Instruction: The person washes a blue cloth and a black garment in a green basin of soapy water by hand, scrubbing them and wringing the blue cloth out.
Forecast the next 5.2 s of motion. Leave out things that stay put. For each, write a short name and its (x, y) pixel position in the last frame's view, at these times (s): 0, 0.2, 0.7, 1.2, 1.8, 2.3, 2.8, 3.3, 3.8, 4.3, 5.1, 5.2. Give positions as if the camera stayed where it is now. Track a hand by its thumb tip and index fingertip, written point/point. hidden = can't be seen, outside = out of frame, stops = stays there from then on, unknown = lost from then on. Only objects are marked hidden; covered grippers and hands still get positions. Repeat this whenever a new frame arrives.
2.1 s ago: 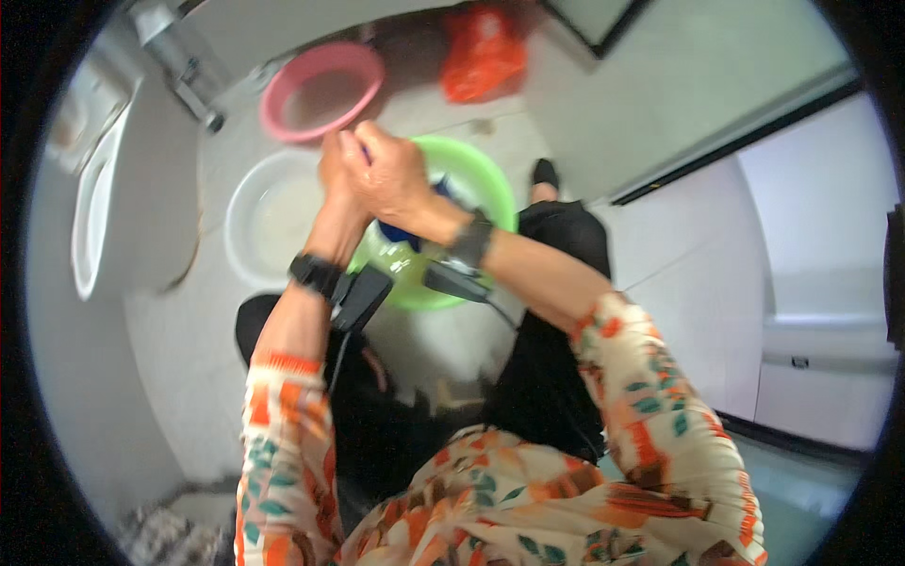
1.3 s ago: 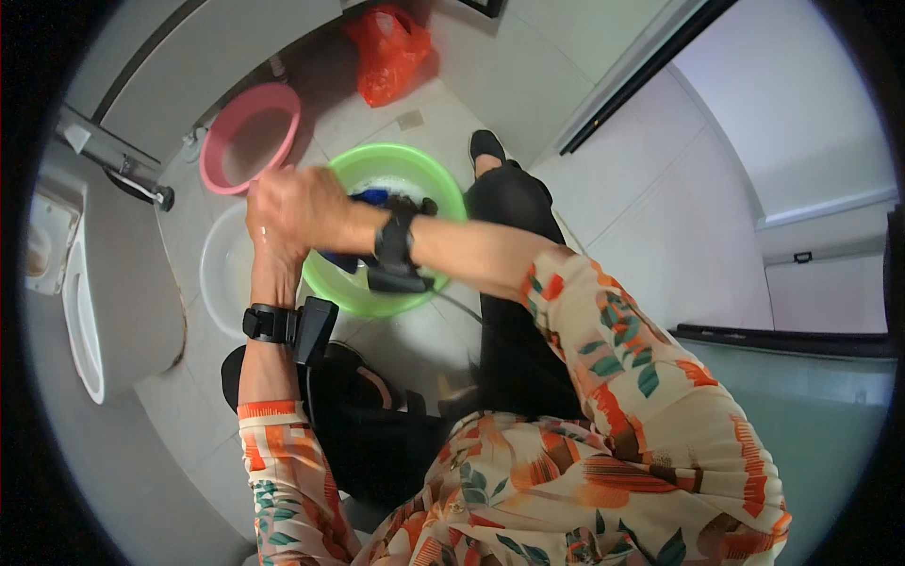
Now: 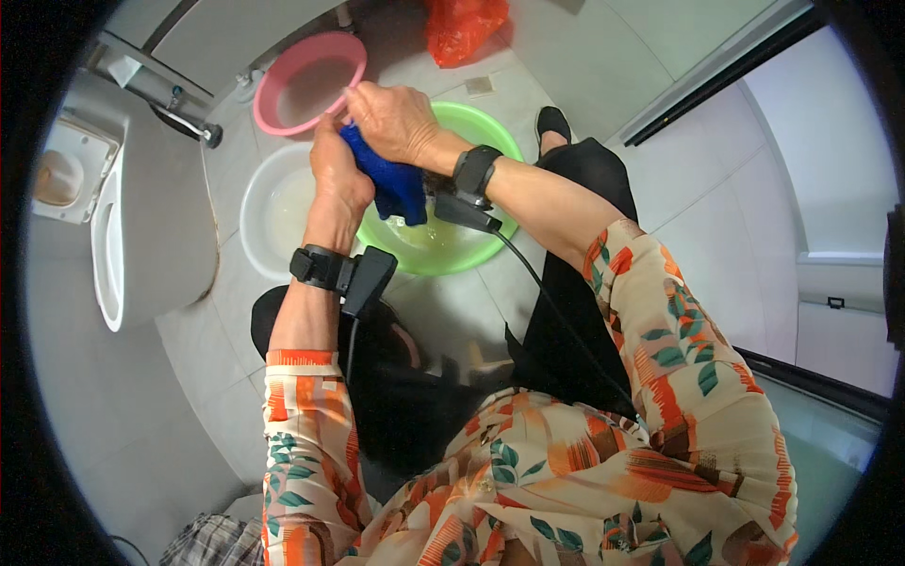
blue cloth: (389, 178) (389, 204) (374, 221) (387, 206) (387, 187) (382, 233) (381, 187) (356, 203) (343, 205) (385, 182) (417, 201) (413, 169)
left hand: (326, 115)/(355, 108) (312, 120)/(336, 113) (297, 132)/(325, 123) (329, 125)/(367, 117) (329, 130)/(362, 127) (311, 127)/(342, 127) (320, 134)/(362, 126) (293, 177)/(339, 176) (291, 175)/(333, 169) (322, 114)/(375, 105) (343, 112)/(363, 115) (368, 102)/(389, 102)
right hand: (340, 112)/(353, 113) (316, 129)/(330, 122) (280, 177)/(285, 168) (330, 141)/(347, 141) (340, 108)/(358, 110) (313, 161)/(321, 146) (441, 64)/(438, 60) (478, 104)/(467, 103) (506, 82)/(506, 78) (382, 139)/(370, 153) (315, 135)/(339, 124) (360, 84)/(363, 84)

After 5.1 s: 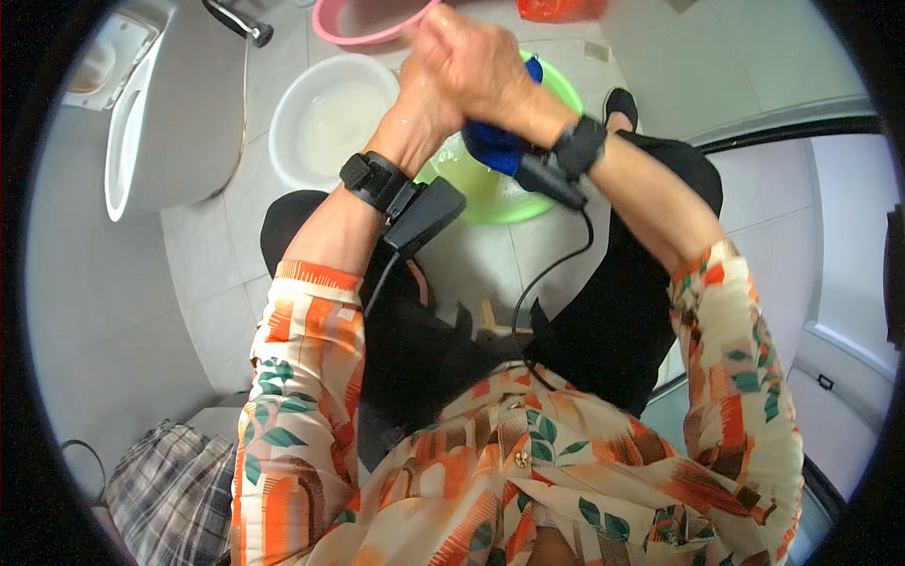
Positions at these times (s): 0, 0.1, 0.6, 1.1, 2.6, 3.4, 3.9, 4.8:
blue cloth: (495, 141) (495, 108) (477, 111) (453, 140) (449, 67) (460, 70) (427, 121) (481, 93)
left hand: (439, 30)/(460, 39) (466, 29)/(488, 35) (428, 33)/(453, 37) (415, 28)/(440, 29) (359, 35)/(393, 27) (400, 6)/(448, 17) (386, 17)/(419, 23) (426, 21)/(462, 34)
right hand: (408, 41)/(435, 38) (466, 7)/(467, 9) (435, 8)/(446, 11) (391, 51)/(403, 47) (527, 14)/(511, 21) outside/(455, 5) (394, 60)/(412, 56) (449, 4)/(451, 13)

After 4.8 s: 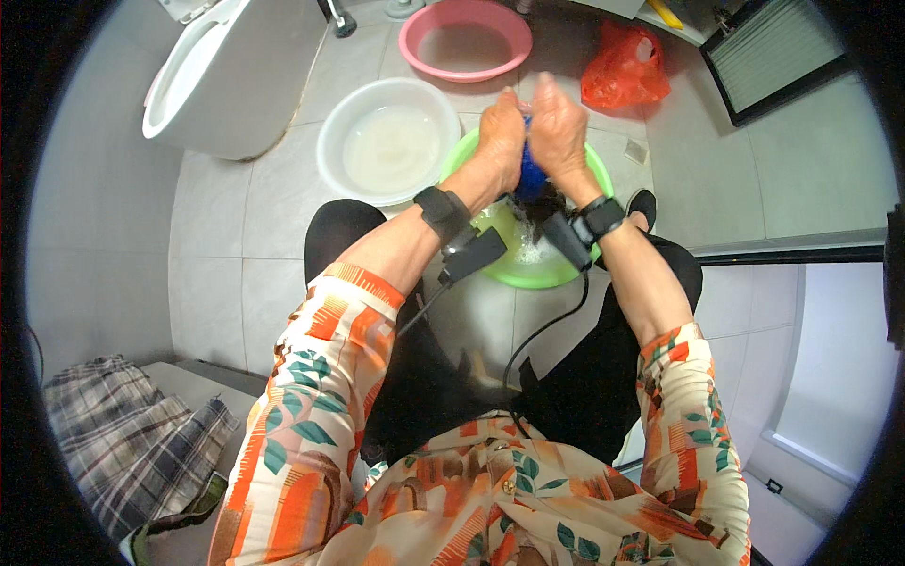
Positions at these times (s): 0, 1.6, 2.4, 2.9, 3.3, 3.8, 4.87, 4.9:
blue cloth: (530, 167) (534, 166) (517, 184) (532, 174) (536, 169) (526, 178) (515, 185) (521, 175)
right hand: (536, 84)/(531, 90) (542, 89)/(547, 97) (518, 96)/(521, 101) (542, 88)/(547, 92) (544, 87)/(548, 86) (531, 90)/(539, 96) (515, 103)/(517, 100) (525, 94)/(529, 94)

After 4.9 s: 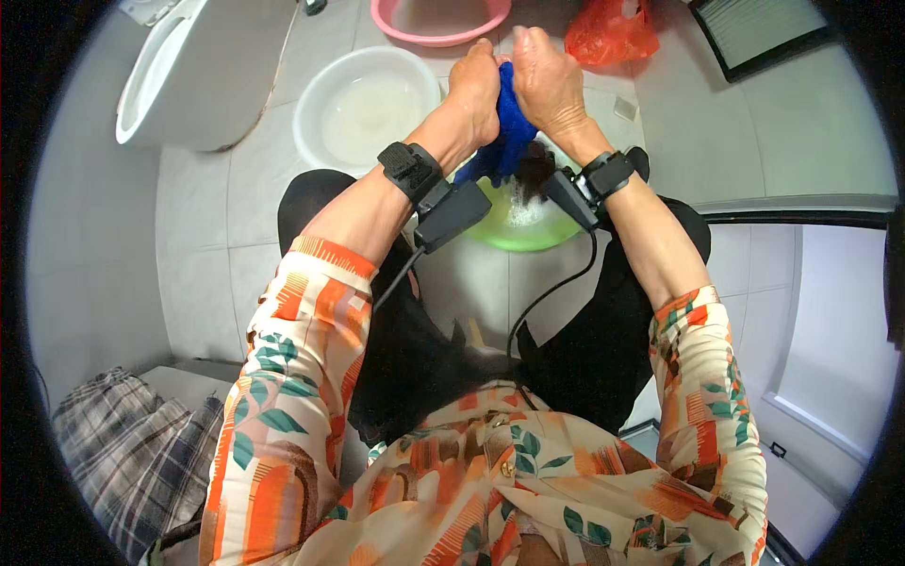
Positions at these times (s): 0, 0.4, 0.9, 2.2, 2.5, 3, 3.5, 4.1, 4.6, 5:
blue cloth: (509, 127) (496, 147) (493, 146) (523, 121) (484, 146) (523, 123) (520, 125) (479, 165) (505, 107) (510, 85)
left hand: (486, 40)/(515, 54) (475, 45)/(499, 53) (478, 34)/(502, 52) (495, 40)/(517, 56) (464, 34)/(492, 44) (500, 44)/(524, 56) (500, 44)/(522, 59) (471, 31)/(496, 42) (458, 23)/(499, 37) (464, 18)/(498, 32)
right hand: (510, 40)/(514, 41) (484, 58)/(489, 52) (485, 52)/(496, 54) (523, 40)/(529, 38) (470, 52)/(480, 47) (530, 33)/(538, 36) (519, 42)/(531, 48) (446, 66)/(458, 60) (530, 18)/(509, 42) (506, 31)/(517, 35)

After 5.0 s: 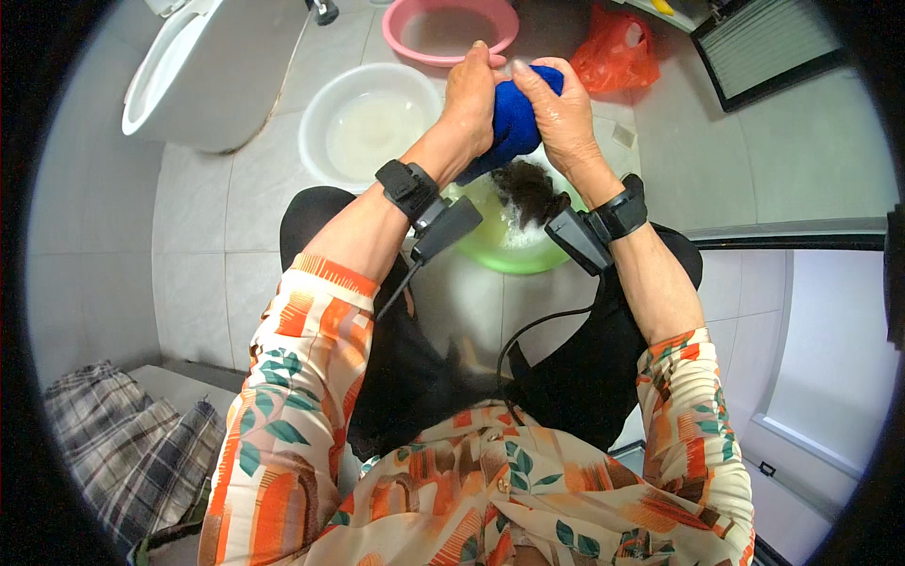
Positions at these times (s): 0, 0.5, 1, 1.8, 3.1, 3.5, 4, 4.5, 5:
blue cloth: (515, 117) (544, 113) (524, 167) (521, 146) (486, 109) (472, 109) (505, 116) (518, 138) (510, 114)
left hand: (475, 47)/(506, 63) (481, 41)/(501, 49) (464, 41)/(481, 49) (478, 52)/(496, 67) (462, 48)/(491, 51) (424, 45)/(445, 38) (438, 52)/(450, 59) (487, 44)/(514, 60) (474, 43)/(505, 65)
right hand: (516, 66)/(525, 69) (573, 48)/(565, 35) (565, 53)/(561, 84) (570, 53)/(551, 81) (519, 102)/(515, 88) (498, 132)/(496, 123) (555, 82)/(542, 75) (549, 78)/(532, 60) (546, 69)/(543, 65)

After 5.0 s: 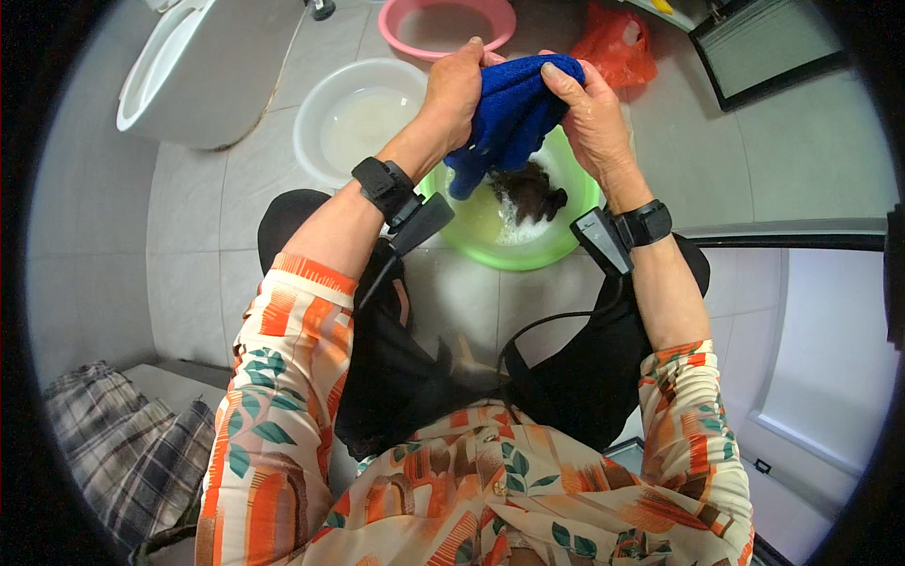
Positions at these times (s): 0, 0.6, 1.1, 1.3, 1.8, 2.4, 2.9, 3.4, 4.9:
blue cloth: (512, 113) (489, 143) (482, 180) (508, 154) (479, 171) (522, 156) (506, 162) (481, 172) (506, 166)
left hand: (476, 42)/(507, 64) (475, 42)/(502, 58) (480, 51)/(499, 62) (502, 61)/(522, 75) (489, 35)/(521, 55) (500, 49)/(531, 69) (505, 29)/(534, 52) (468, 26)/(511, 49) (491, 49)/(531, 61)
right hand: (549, 68)/(545, 64) (495, 61)/(508, 68) (480, 77)/(493, 85) (529, 64)/(534, 75) (505, 77)/(507, 89) (541, 66)/(538, 72) (537, 60)/(542, 75) (498, 66)/(494, 67) (521, 66)/(524, 59)

